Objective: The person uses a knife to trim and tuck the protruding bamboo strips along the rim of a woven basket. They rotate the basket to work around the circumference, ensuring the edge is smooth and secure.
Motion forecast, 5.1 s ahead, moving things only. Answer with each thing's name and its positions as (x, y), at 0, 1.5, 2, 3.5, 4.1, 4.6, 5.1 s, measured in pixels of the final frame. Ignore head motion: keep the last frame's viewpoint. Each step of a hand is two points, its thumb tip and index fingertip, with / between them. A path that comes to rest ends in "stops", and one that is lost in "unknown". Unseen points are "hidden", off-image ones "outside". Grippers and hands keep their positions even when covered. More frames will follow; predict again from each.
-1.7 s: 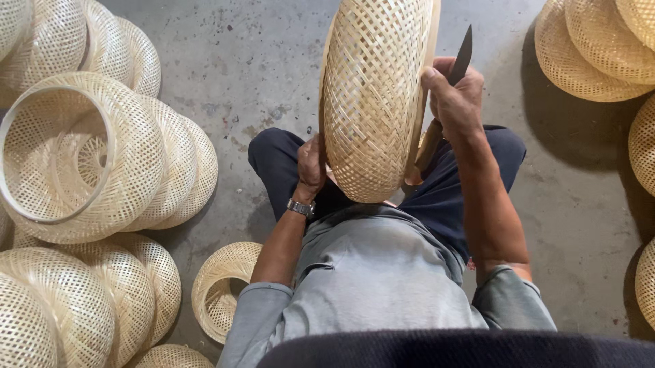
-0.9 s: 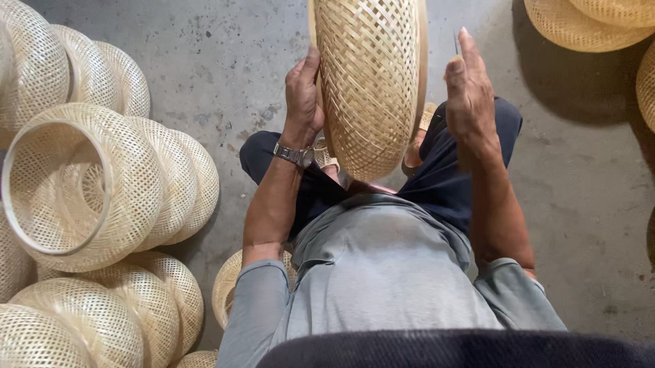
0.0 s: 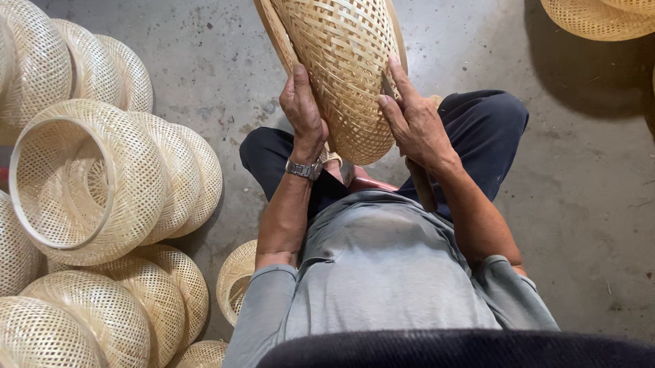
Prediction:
woven bamboo basket: (336, 64) (343, 76) (336, 72) (343, 78) (342, 86) (352, 88) (347, 79)
knife with wooden handle: (409, 148) hidden (408, 148) (452, 106) (442, 89) (449, 91) (490, 133)
left hand: (296, 70)/(315, 62) (287, 90)/(306, 83) (340, 93)/(342, 84) (349, 102)/(352, 94) (337, 118)/(350, 140) (329, 104)/(353, 100) (345, 73)/(355, 58)
right hand: (384, 100)/(394, 59) (406, 86)/(414, 52) (372, 108)/(391, 57) (434, 57)/(426, 62) (421, 39)/(414, 51) (427, 43)/(424, 60) (487, 70)/(484, 44)

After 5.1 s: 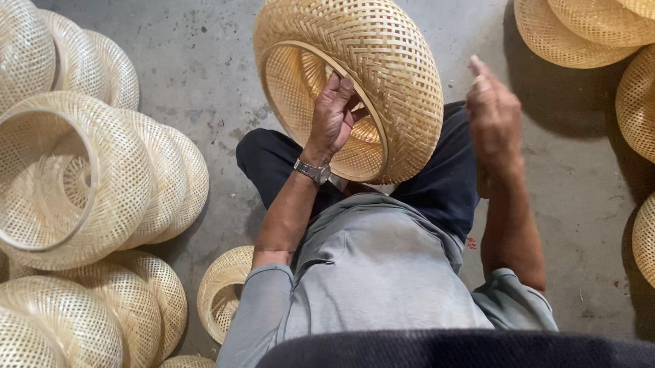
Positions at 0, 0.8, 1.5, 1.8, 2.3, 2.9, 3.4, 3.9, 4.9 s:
knife with wooden handle: (481, 143) (440, 127) (434, 124) (433, 125) (431, 130) (436, 128) (451, 131) (465, 134) (457, 128)
left hand: (347, 81)/(356, 67) (372, 88)/(375, 77) (369, 89)/(372, 79) (366, 89)/(371, 79) (371, 92)/(376, 81) (373, 90)/(376, 75) (358, 84)/(360, 80) (364, 84)/(366, 77) (384, 98)/(384, 84)
right hand: (479, 85)/(476, 62) (394, 91)/(423, 49) (399, 77)/(411, 43) (394, 90)/(411, 50) (386, 92)/(399, 52) (387, 91)/(393, 54) (423, 89)/(423, 59) (435, 97)/(451, 57) (416, 91)/(413, 66)

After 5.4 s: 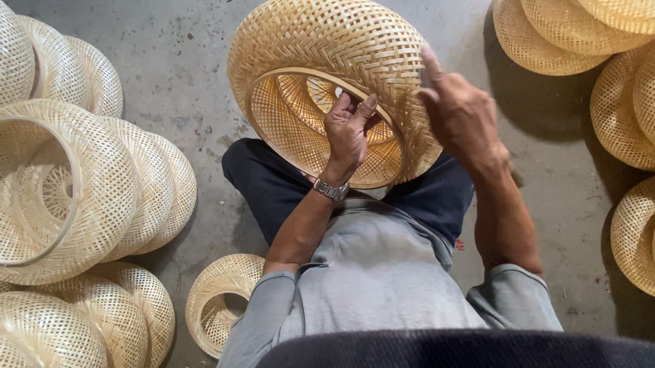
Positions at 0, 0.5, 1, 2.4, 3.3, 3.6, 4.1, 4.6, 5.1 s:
knife with wooden handle: (469, 128) (451, 126) (459, 115) (457, 120) (486, 111) (460, 119) (458, 114) (458, 123) (475, 93)
left hand: (370, 98)/(370, 90) (372, 99)/(373, 87) (371, 100)/(372, 87) (372, 100)/(375, 90) (355, 93)/(362, 92) stops
right hand: (422, 91)/(432, 49) (387, 98)/(389, 52) (423, 60)/(424, 29) (387, 100)/(397, 47) (463, 71)/(471, 42) (397, 94)/(402, 46) (395, 89)/(388, 58) (397, 96)/(401, 49) (439, 44)/(448, 14)

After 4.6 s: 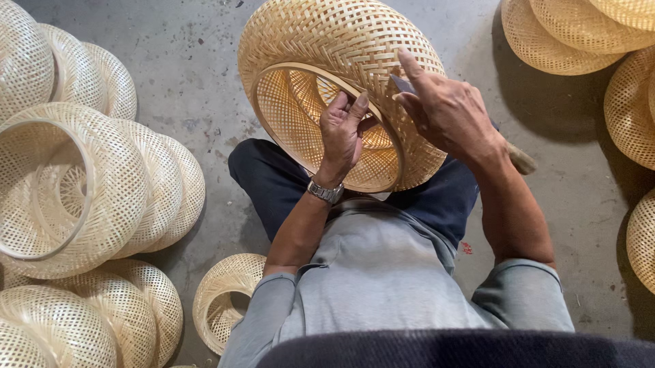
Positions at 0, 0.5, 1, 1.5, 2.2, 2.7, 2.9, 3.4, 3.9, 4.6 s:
woven bamboo basket: (345, 90) (345, 91) (352, 86) (368, 78) (367, 83) (364, 86) stops
knife with wooden handle: (463, 125) (480, 95) (494, 71) (513, 79) (528, 109) (521, 110) (507, 108) (534, 108) (528, 108) (527, 109)
left hand: (363, 96)/(368, 96) (362, 97)/(367, 100) (383, 95)/(400, 99) (402, 87)/(411, 75) (405, 94)/(413, 84) (407, 96)/(416, 88) (404, 96)/(412, 88) (387, 104)/(395, 91) (384, 108)/(393, 97) (384, 110)/(392, 98)
right hand: (402, 98)/(405, 52) (444, 47)/(453, 18) (457, 29)/(452, 41) (429, 56)/(486, 2) (446, 77)/(457, 37) (424, 83)/(431, 34) (420, 86)/(428, 48) (452, 77)/(471, 23) (440, 86)/(450, 26) (437, 87)/(451, 25)

